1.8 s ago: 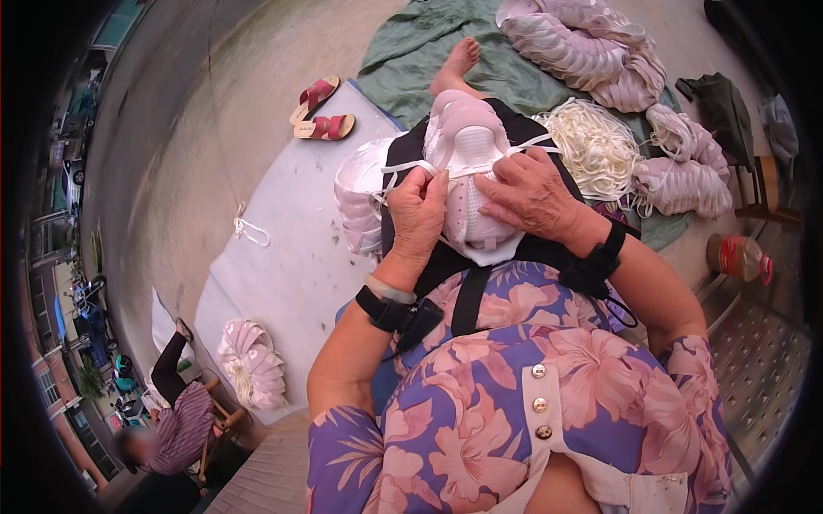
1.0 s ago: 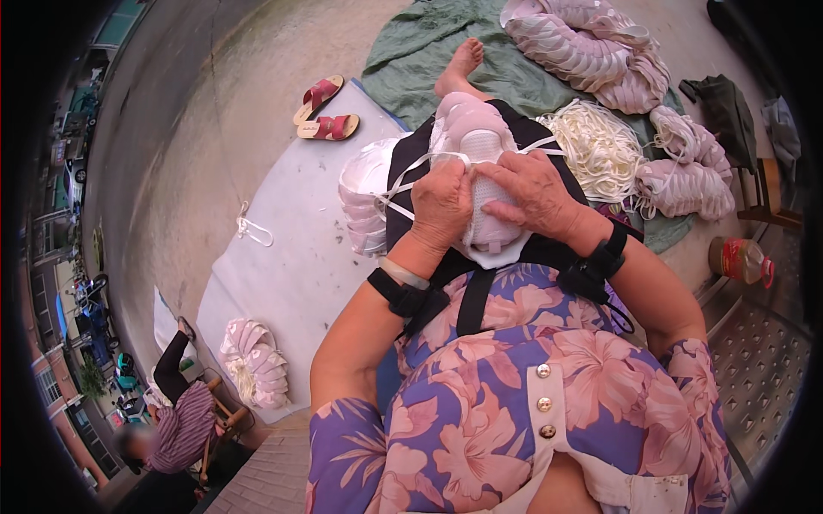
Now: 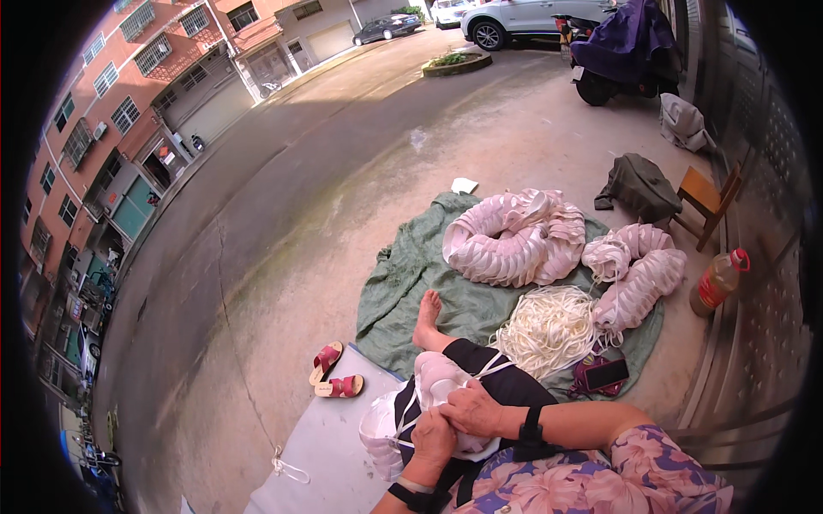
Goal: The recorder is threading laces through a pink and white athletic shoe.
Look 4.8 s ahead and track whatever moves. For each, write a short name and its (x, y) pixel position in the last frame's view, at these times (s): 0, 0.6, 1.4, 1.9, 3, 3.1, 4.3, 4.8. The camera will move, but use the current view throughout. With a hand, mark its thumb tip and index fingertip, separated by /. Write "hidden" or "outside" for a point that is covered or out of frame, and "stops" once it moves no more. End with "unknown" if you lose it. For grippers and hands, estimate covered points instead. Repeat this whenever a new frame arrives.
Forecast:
pink and white shoe upper: (446, 398) (450, 404) (455, 408) (455, 411) (461, 410) (461, 410) (454, 407) (453, 407)
white flat shoelace: (444, 405) (445, 415) (453, 409) (475, 401) (474, 369) (474, 368) (464, 409) (464, 409)
left hand: (448, 419)/(441, 417) (441, 426)/(440, 416) (441, 419)/(441, 406) (444, 422)/(440, 412) (439, 381)/(439, 376) (434, 379)/(434, 374) (461, 421)/(460, 409) (471, 425)/(465, 410)
right hand: (448, 420)/(448, 413) (448, 421)/(450, 417) (481, 420)/(483, 418) (605, 408)/(617, 407) (581, 346)/(578, 340) (583, 349)/(580, 343) (467, 389)/(470, 395) (462, 389)/(465, 395)

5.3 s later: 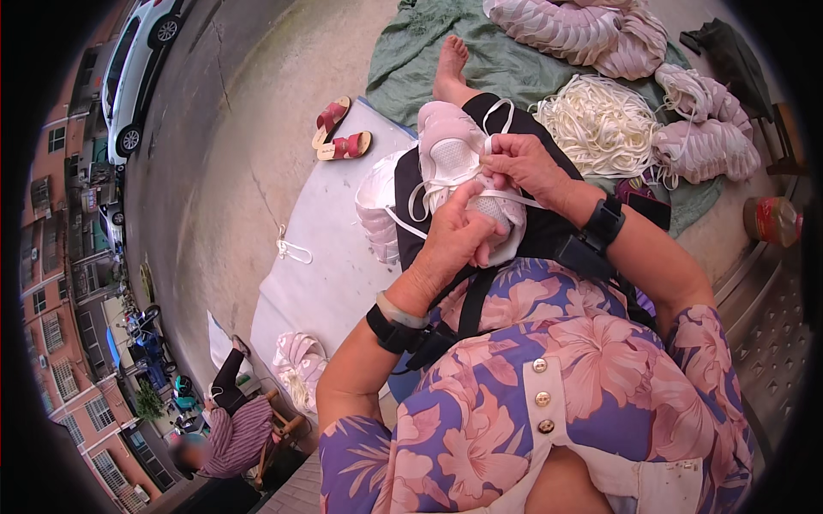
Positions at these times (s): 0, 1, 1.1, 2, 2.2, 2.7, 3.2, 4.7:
white flat shoelace: (482, 189) (471, 185) (473, 184) (494, 174) (495, 168) (495, 161) (491, 168) (479, 179)
left hand: (493, 218)/(488, 191) (520, 256)/(512, 191) (516, 258)/(518, 203) (486, 179)/(482, 177) (491, 181)/(486, 181) (497, 176)/(492, 177) (501, 198)/(493, 200) (470, 201)/(463, 184)
right hand: (482, 161)/(485, 167) (492, 183)/(504, 166) (495, 188)/(504, 168) (507, 172)/(508, 164) (510, 170)/(511, 163) (513, 171)/(514, 170) (511, 178)/(510, 169) (499, 147)/(500, 140)

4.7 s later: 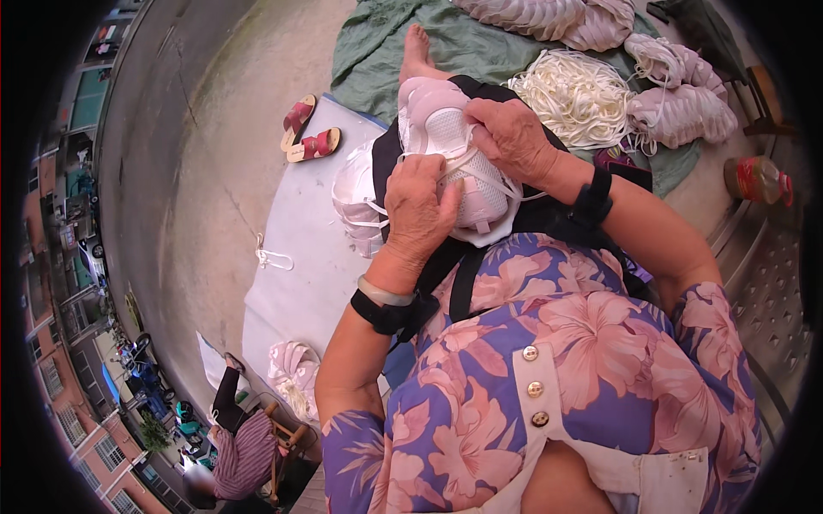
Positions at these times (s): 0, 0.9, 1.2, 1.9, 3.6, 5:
left hand: (452, 185)/(443, 168) (450, 194)/(445, 195) (443, 242)/(441, 239) (452, 219)/(452, 223) (455, 207)/(461, 186) (404, 176)/(403, 159)
right hand: (478, 127)/(477, 120) (481, 136)/(473, 133) (482, 149)/(477, 141) (494, 162)/(486, 134) (478, 145)/(478, 139) (528, 189)/(531, 190)

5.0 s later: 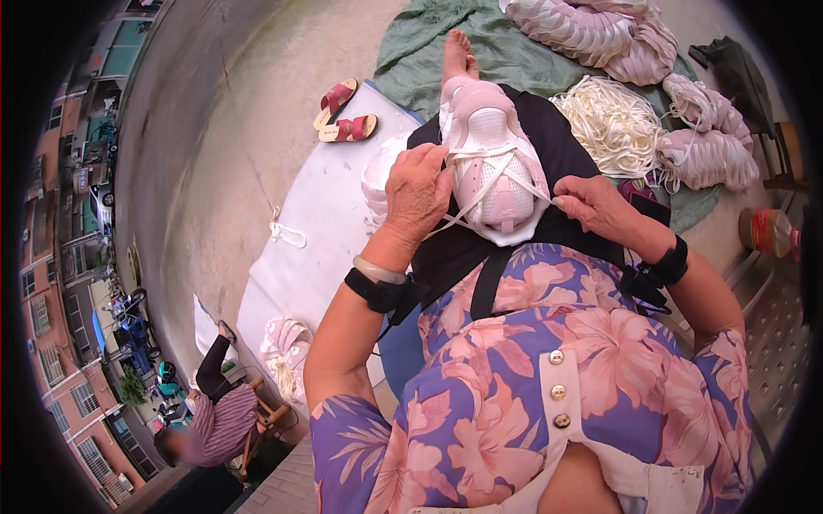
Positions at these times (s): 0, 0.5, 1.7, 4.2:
left hand: (443, 168)/(445, 152) (445, 154)/(448, 151) (469, 168)/(465, 162) unknown
right hand: (559, 201)/(561, 203) (586, 216)/(580, 216) (686, 262)/(689, 272) unknown

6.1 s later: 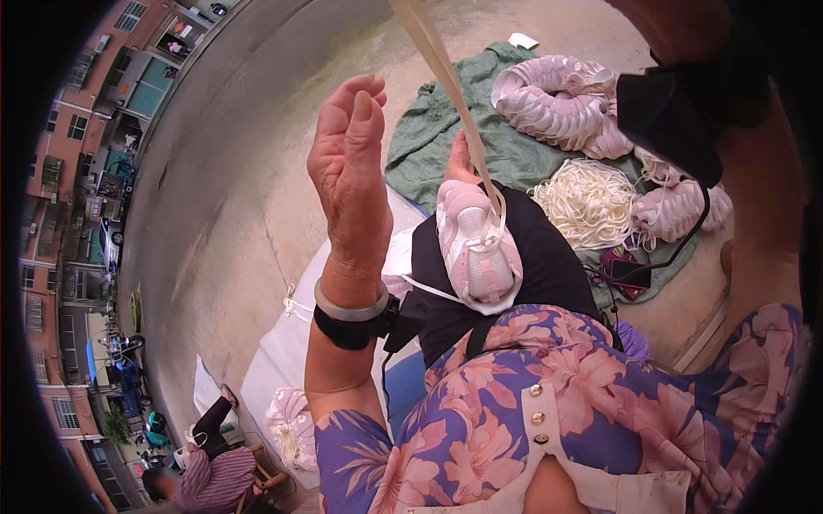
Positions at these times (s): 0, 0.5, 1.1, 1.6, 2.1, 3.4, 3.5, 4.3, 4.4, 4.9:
white flat shoelace: (481, 173) (460, 208) (489, 260) (484, 322) (486, 327) (488, 313) (487, 313) (499, 306) (501, 306) (503, 300)
left hand: (362, 99)/(376, 76) (406, 118)/(441, 120) (292, 288)/(355, 321) unknown
right hand: outside (415, 105)/(423, 113) (446, 167)/(437, 208) (476, 237)/(475, 232) (472, 253)/(471, 251) (467, 246)/(470, 241) (465, 246)/(468, 241) (489, 250)/(491, 241) (486, 249)/(492, 243) (498, 236)/(492, 231)

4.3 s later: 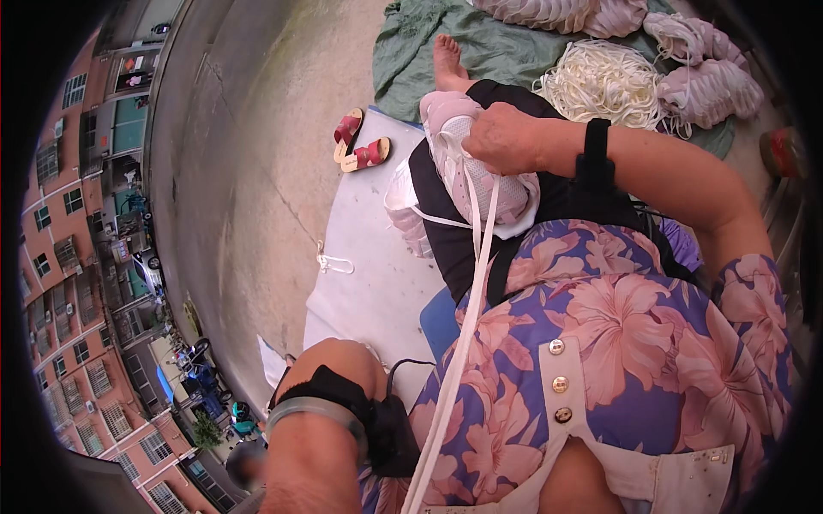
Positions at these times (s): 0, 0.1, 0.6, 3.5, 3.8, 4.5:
white flat shoelace: (481, 257) (484, 257) (482, 251) (488, 277) (470, 283) (484, 232)
right hand: (490, 159)/(490, 148) (486, 159)/(492, 151) (497, 141)/(488, 136) (492, 216)/(490, 209) (495, 209)/(485, 199) (496, 221)/(494, 216)

